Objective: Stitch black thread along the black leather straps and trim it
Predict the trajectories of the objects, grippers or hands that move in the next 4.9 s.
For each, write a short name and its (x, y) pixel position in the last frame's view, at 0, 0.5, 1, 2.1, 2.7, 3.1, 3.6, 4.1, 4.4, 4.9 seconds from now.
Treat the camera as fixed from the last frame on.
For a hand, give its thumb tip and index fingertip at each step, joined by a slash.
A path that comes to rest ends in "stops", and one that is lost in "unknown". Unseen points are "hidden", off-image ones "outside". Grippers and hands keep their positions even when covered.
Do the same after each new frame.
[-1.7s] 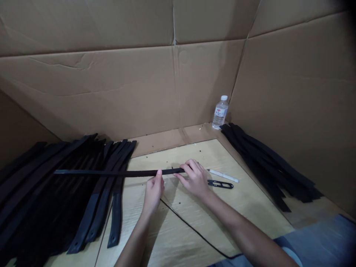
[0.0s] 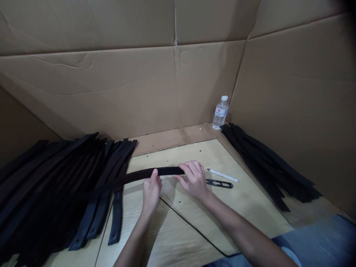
curved black leather strap: (129, 178) (129, 177) (133, 174) (140, 171) (141, 165) (138, 172) (136, 164) (140, 162) (141, 164) (143, 167)
long black thread: (191, 226) (191, 226) (190, 225) (186, 220) (184, 220) (184, 220) (184, 219) (184, 219) (185, 222) (187, 224)
left hand: (156, 169)/(155, 185) (154, 170)/(156, 185) (159, 174)/(157, 188) (162, 174)/(161, 187) (162, 173)/(160, 186) (163, 172)/(160, 187) (159, 172)/(158, 187) (162, 171)/(156, 185) (160, 171)/(156, 184) (154, 171)/(153, 184)
right hand: (176, 175)/(178, 168) (177, 176)/(178, 170) (177, 175)/(180, 175) (176, 171)/(179, 165) (175, 175)/(180, 177) (180, 178)/(177, 177) (172, 184)/(174, 186) (171, 182)/(167, 179) (174, 181)/(167, 176) (176, 180)/(169, 174)

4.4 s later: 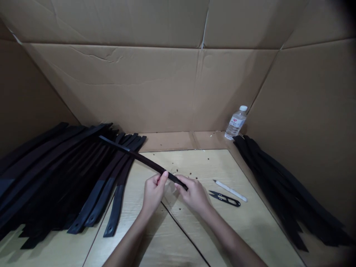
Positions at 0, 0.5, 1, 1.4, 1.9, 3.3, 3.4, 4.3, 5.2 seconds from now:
curved black leather strap: (148, 162) (150, 165) (153, 163) (154, 162) (157, 158) (164, 165) (163, 163) (165, 162) (165, 159)
long black thread: (184, 232) (186, 235) (186, 235) (189, 239) (192, 237) (211, 212) (215, 212) (216, 208) (216, 209)
left hand: (166, 172)/(160, 185) (160, 171)/(157, 185) (162, 171)/(159, 186) (163, 172)/(159, 186) (165, 174)/(168, 179) (168, 174)/(169, 182) (165, 173)/(165, 179) (161, 172)/(165, 173) (163, 171)/(165, 167)
right hand: (178, 185)/(172, 178) (180, 185)/(174, 177) (178, 180)/(178, 174) (177, 182)/(178, 176) (179, 181)/(180, 174) (192, 176)/(189, 198) (197, 172)/(193, 194) (202, 168)/(199, 189) (199, 169)/(198, 189)

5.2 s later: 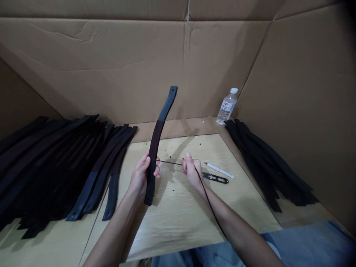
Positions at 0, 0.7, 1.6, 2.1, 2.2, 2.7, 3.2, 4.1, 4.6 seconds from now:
long black thread: (204, 187) (192, 190) (190, 204) (190, 206) (190, 207) (189, 206) (187, 203) stops
left hand: (153, 158)/(155, 154) (151, 158)/(149, 157) (153, 160)/(150, 159) (154, 159)/(151, 159) stops
right hand: (188, 153)/(188, 172) (177, 171)/(169, 157) (230, 173)/(226, 167) (216, 181)/(214, 175) (215, 180)/(213, 175) (211, 186)/(213, 164) (211, 181)/(205, 153) (206, 168)/(199, 153) (196, 169)/(202, 146)

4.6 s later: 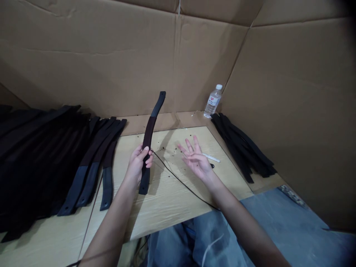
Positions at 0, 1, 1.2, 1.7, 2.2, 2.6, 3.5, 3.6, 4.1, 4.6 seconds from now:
curved black leather strap: (147, 139) (147, 138) (149, 138) (152, 138) (155, 138) (155, 140) (157, 142) (157, 142) (161, 145) (161, 145)
long black thread: (182, 182) (185, 185) (187, 187) (189, 186) (189, 186) (170, 168) (191, 182) (191, 183) (193, 184) (195, 184)
black thread snips: (209, 165) (209, 165) (201, 162) (201, 163) (193, 170) (166, 182) (159, 172) (159, 171) (162, 174) (163, 173)
left hand: (152, 148)/(149, 148) (152, 148)/(148, 146) (152, 149)/(151, 146) (155, 149)/(154, 145) (157, 150)/(156, 144) (156, 150)/(157, 145) (159, 151)/(159, 146) (158, 152)/(159, 147) (160, 153)/(160, 150) (161, 151)/(162, 149)
right hand: (190, 154)/(194, 135) (192, 152)/(189, 145) (200, 165)/(201, 158) (200, 164)/(201, 162) (191, 164)/(188, 166) (168, 175)/(162, 174) (158, 162)/(159, 159) (159, 161)/(160, 159) (160, 161)/(160, 161) (162, 164)/(163, 163)

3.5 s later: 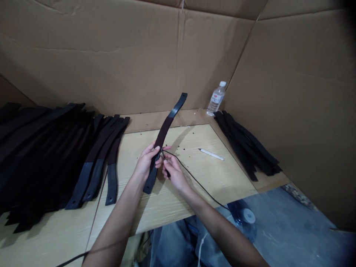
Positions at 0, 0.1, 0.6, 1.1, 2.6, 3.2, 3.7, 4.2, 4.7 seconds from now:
curved black leather strap: (161, 139) (161, 139) (164, 143) (165, 142) (166, 141) (169, 142) (172, 144) stops
black thread snips: (166, 166) (166, 166) (169, 168) (170, 167) (170, 162) (174, 161) (178, 160) stops
left hand: (162, 148)/(163, 143) (162, 149)/(162, 144) (164, 150)/(163, 147) (165, 148)/(165, 147) (166, 150)/(164, 146) (169, 152)/(166, 149) (172, 153)/(169, 150) stops
right hand: (162, 159)/(163, 156) (163, 158)/(163, 156) (164, 158)/(164, 158) (166, 161)/(166, 160) (166, 161)/(166, 163) (168, 158)/(168, 160) (172, 157)/(169, 161) stops

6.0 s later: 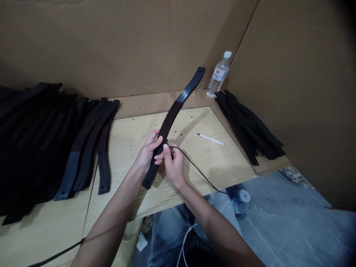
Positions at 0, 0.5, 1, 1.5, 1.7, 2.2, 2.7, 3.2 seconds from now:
curved black leather strap: (166, 126) (167, 126) (164, 125) (149, 124) (148, 124) (149, 124) (151, 126) (153, 125)
long black thread: (197, 169) (198, 169) (197, 166) (201, 181) (184, 166) (194, 176) stops
black thread snips: (167, 148) (169, 148) (172, 151) (174, 159) (192, 154) (186, 166) (186, 162) (184, 163)
left hand: (165, 139)/(162, 135) (166, 139)/(163, 135) (163, 137)/(161, 134) (152, 133)/(149, 131) (151, 133)/(147, 131) (152, 133)/(147, 132) (155, 134)/(149, 132) (156, 134)/(151, 132)
right hand: (165, 145)/(164, 152) (167, 145)/(165, 153) (172, 141)/(169, 153) (170, 148)/(169, 159) (188, 146)/(188, 151) (187, 160)/(186, 165) (187, 156)/(186, 159) (191, 151)/(192, 155)

